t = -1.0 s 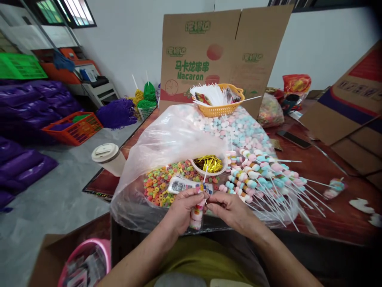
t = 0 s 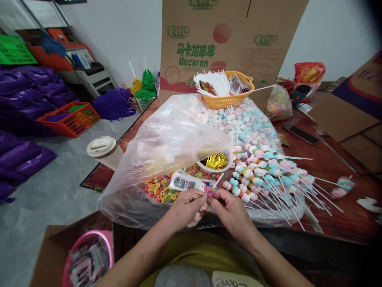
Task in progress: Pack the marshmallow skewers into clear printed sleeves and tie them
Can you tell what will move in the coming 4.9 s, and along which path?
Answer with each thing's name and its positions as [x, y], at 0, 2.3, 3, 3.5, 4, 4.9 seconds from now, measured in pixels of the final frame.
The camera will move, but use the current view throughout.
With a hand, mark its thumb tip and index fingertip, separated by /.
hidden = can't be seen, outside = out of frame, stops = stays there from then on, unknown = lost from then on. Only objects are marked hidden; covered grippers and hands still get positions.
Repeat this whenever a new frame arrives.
marshmallow skewer in printed sleeve: [200, 210] [194, 203] [197, 219] [233, 230] hidden hidden
clear printed sleeve: [190, 183] [190, 183] [190, 183] [190, 183] [196, 187] [206, 213]
gold twist tie: hidden [189, 204] [195, 199] hidden hidden hidden
left hand: [210, 196]/[205, 211] [157, 172]/[181, 189] [199, 211]/[198, 224] [227, 223]/[227, 218] [199, 178]/[198, 182] [212, 219]/[209, 214]
right hand: [209, 196]/[212, 201] [196, 203]/[201, 216] [199, 200]/[202, 215] [245, 234]/[242, 242] unknown

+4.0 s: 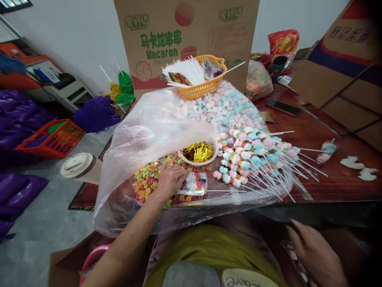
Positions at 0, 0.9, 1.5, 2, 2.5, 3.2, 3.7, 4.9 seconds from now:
clear printed sleeve: [189, 183] [198, 205] [194, 189] [198, 196] [201, 198] [191, 188] [196, 197] [204, 203]
pastel marshmallow skewer: [229, 179] [229, 179] [234, 172] [219, 161] [225, 159] [230, 187] [222, 194] [219, 203]
left hand: [186, 175]/[187, 179] [202, 214]/[199, 210] [191, 198]/[192, 200] [202, 204]/[194, 201] [197, 199]/[194, 211] [183, 192]/[189, 198] [204, 209]/[202, 189] [209, 216]/[205, 202]

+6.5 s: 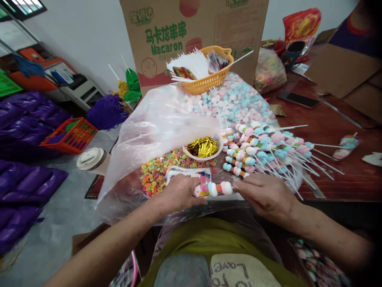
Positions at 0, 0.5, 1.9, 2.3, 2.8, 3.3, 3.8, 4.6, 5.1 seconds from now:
clear printed sleeve: [199, 191] [200, 196] [201, 193] [201, 192] [193, 209] [202, 194] [191, 207] [200, 192] [195, 193]
pastel marshmallow skewer: [213, 189] [213, 196] [207, 194] [205, 190] [205, 201] [209, 192] [207, 202] [205, 191] [206, 192]
left hand: [201, 198]/[196, 193] [209, 217]/[204, 202] [209, 207]/[203, 193] [208, 210]/[208, 187] [198, 239]/[217, 218] [195, 203]/[203, 197] [197, 232]/[207, 220] [193, 197]/[197, 192] [201, 205]/[205, 200]
right hand: [241, 189]/[236, 191] [243, 197]/[234, 197] [229, 195]/[229, 202] [226, 187]/[225, 191] [233, 190]/[224, 190] [235, 188]/[233, 193] [242, 201]/[231, 198] [229, 191]/[230, 197] [234, 194]/[210, 188]

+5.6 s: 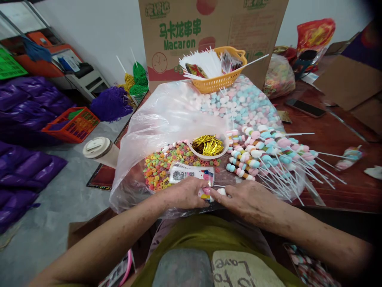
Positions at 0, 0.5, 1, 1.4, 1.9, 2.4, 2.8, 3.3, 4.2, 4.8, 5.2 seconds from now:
clear printed sleeve: [203, 194] [203, 194] [198, 188] [194, 200] [203, 193] [192, 193] [199, 193] [191, 192] [193, 204] [195, 187] [199, 189]
pastel marshmallow skewer: [208, 194] [207, 193] [204, 188] [204, 195] [207, 193] [201, 192] [202, 192] [198, 191] [201, 200] [203, 187] [204, 189]
left hand: [207, 205]/[209, 200] [210, 211]/[210, 198] [192, 191]/[195, 189] [201, 220]/[200, 207] [205, 199]/[205, 197] [200, 212]/[208, 189] [202, 206]/[201, 193] [195, 210]/[202, 179] [196, 235]/[201, 224] [198, 197]/[199, 192] [207, 203]/[206, 195]
right hand: [232, 199]/[210, 191] [239, 192]/[238, 199] [241, 189]/[247, 198] [247, 189]/[237, 190] [238, 196]/[240, 204] [238, 191]/[234, 196] [237, 194]/[237, 201] [231, 195]/[229, 200] [236, 183]/[230, 185] [240, 189]/[243, 198] [234, 193]/[236, 201]

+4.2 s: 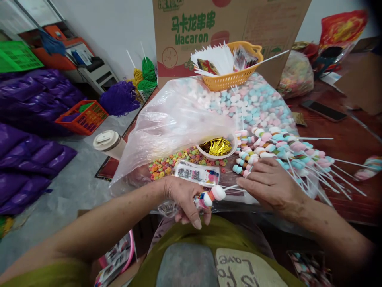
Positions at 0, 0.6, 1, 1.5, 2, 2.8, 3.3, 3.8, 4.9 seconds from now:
clear printed sleeve: [198, 203] [200, 186] [205, 188] [206, 187] [206, 185] [207, 183] [213, 192] [207, 189] [199, 199]
pastel marshmallow skewer: [207, 199] [209, 187] [210, 189] [211, 188] [213, 190] [211, 183] [213, 192] [207, 189] [199, 200]
left hand: [201, 234]/[206, 223] [204, 197]/[204, 191] [213, 203]/[212, 195] [210, 199]/[214, 187] unknown
right hand: [245, 185]/[238, 186] [248, 192]/[250, 201] [242, 195]/[242, 204] [247, 192]/[248, 200] [243, 195]/[243, 202] [240, 193]/[242, 202] [229, 193]/[232, 202] [232, 190]/[237, 201] [218, 176]/[215, 174]

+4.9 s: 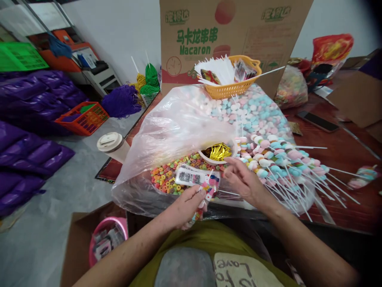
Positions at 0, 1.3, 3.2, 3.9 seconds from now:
gold twist tie: hidden [203, 190] [202, 182] [206, 189]
left hand: [210, 193]/[209, 203] [200, 200]/[201, 202] [204, 185]/[201, 195] [209, 195]/[206, 205]
right hand: [219, 181]/[217, 179] [204, 187]/[211, 196] [210, 190]/[204, 178] [210, 192]/[205, 173]

